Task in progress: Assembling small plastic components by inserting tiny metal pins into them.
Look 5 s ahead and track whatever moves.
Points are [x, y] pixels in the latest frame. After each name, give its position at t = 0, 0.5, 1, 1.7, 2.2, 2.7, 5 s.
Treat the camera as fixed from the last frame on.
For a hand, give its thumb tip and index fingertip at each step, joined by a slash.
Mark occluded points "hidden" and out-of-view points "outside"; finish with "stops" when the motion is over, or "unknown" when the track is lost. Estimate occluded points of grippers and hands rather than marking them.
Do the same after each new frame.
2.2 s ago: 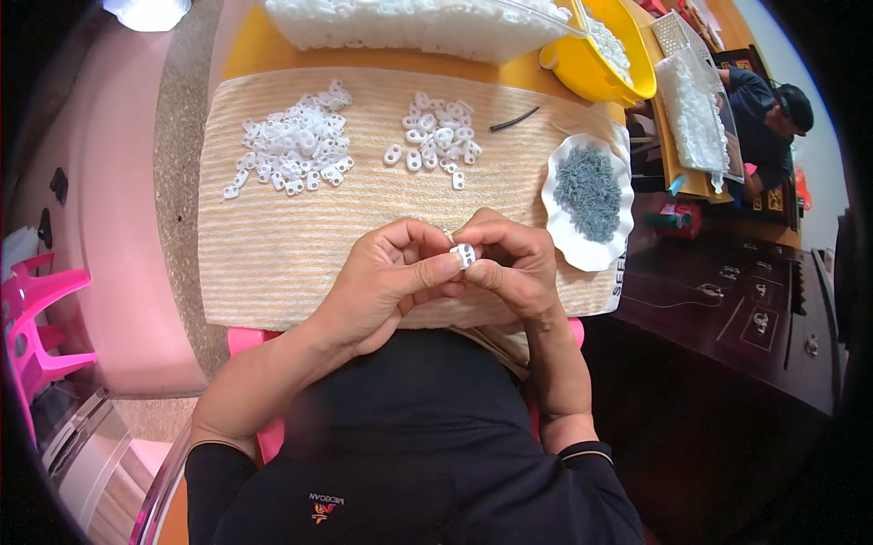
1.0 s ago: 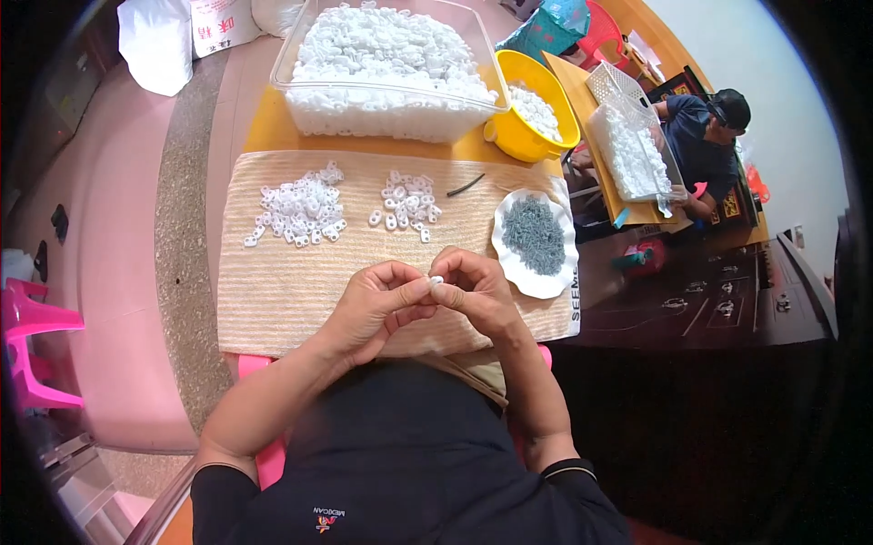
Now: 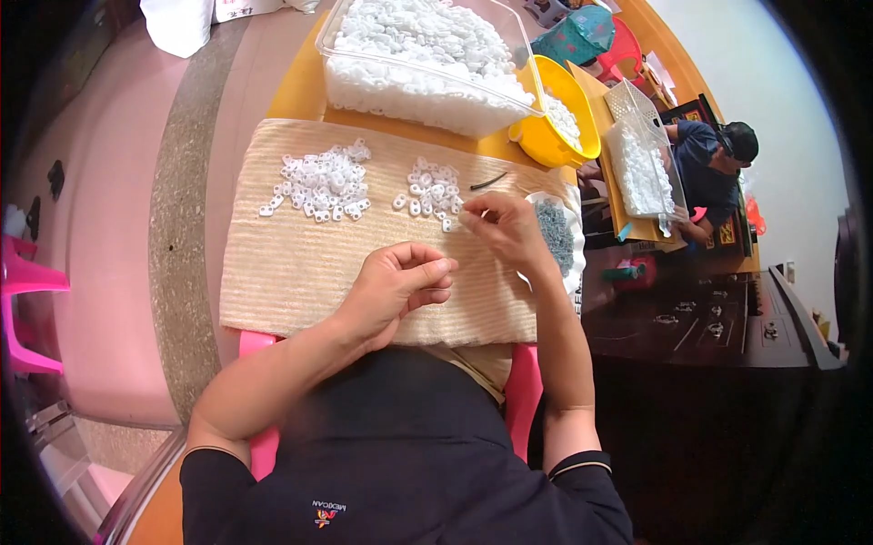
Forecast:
white plastic two-hole component: [447, 223] [450, 227] [446, 239] [438, 261] [442, 265] [442, 263] [452, 273]
right hand: [470, 213]/[469, 207] [451, 234]/[457, 225] [451, 268]/[443, 258] [443, 272]/[438, 256] [452, 281]/[452, 267] [502, 275]/[505, 263] [520, 260]/[529, 250]

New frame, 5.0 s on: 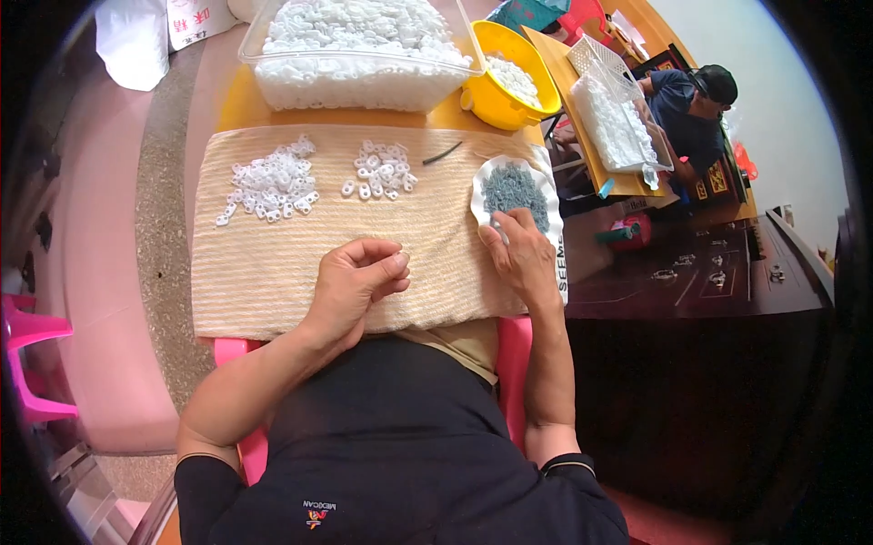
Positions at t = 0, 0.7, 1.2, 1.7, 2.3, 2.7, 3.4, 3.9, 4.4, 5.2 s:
white plastic two-hole component: [404, 251] hidden hidden hidden [405, 253] [408, 259] [413, 267] stops
right hand: [487, 229]/[498, 219] [500, 226]/[502, 219] [497, 228]/[497, 224] [490, 244]/[495, 237] [493, 253]/[495, 250] [496, 243]/[498, 236] [426, 262]/[422, 253] [424, 263]/[420, 259] stops

